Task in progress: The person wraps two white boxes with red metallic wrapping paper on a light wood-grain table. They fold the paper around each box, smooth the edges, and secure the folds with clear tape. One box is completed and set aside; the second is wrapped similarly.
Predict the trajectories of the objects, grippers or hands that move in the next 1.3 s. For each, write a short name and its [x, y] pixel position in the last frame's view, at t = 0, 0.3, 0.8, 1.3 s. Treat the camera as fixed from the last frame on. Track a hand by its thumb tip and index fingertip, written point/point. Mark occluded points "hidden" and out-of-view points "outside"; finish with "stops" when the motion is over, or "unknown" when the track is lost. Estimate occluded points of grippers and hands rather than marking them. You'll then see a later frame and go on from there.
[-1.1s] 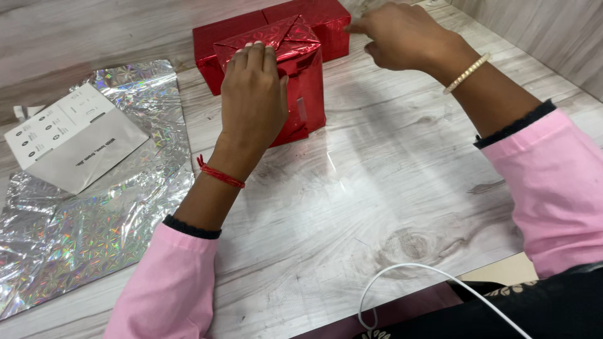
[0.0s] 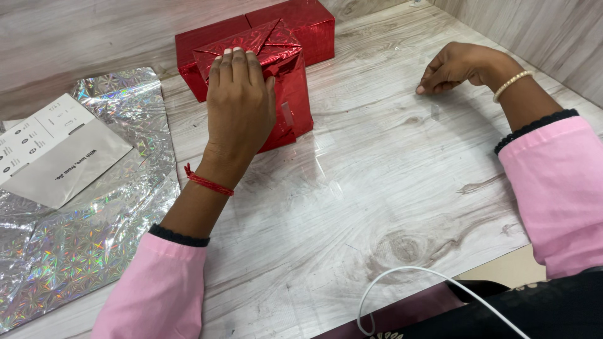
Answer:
piece of clear tape: [431, 100] [410, 6] [266, 42] [265, 48]
left hand: [272, 79]/[247, 55] [272, 78]/[251, 54] [270, 88]/[261, 60] [272, 87]/[263, 58]
right hand: [422, 92]/[427, 86] [399, 31]/[407, 26] [269, 21]/[270, 24] [265, 29]/[264, 32]

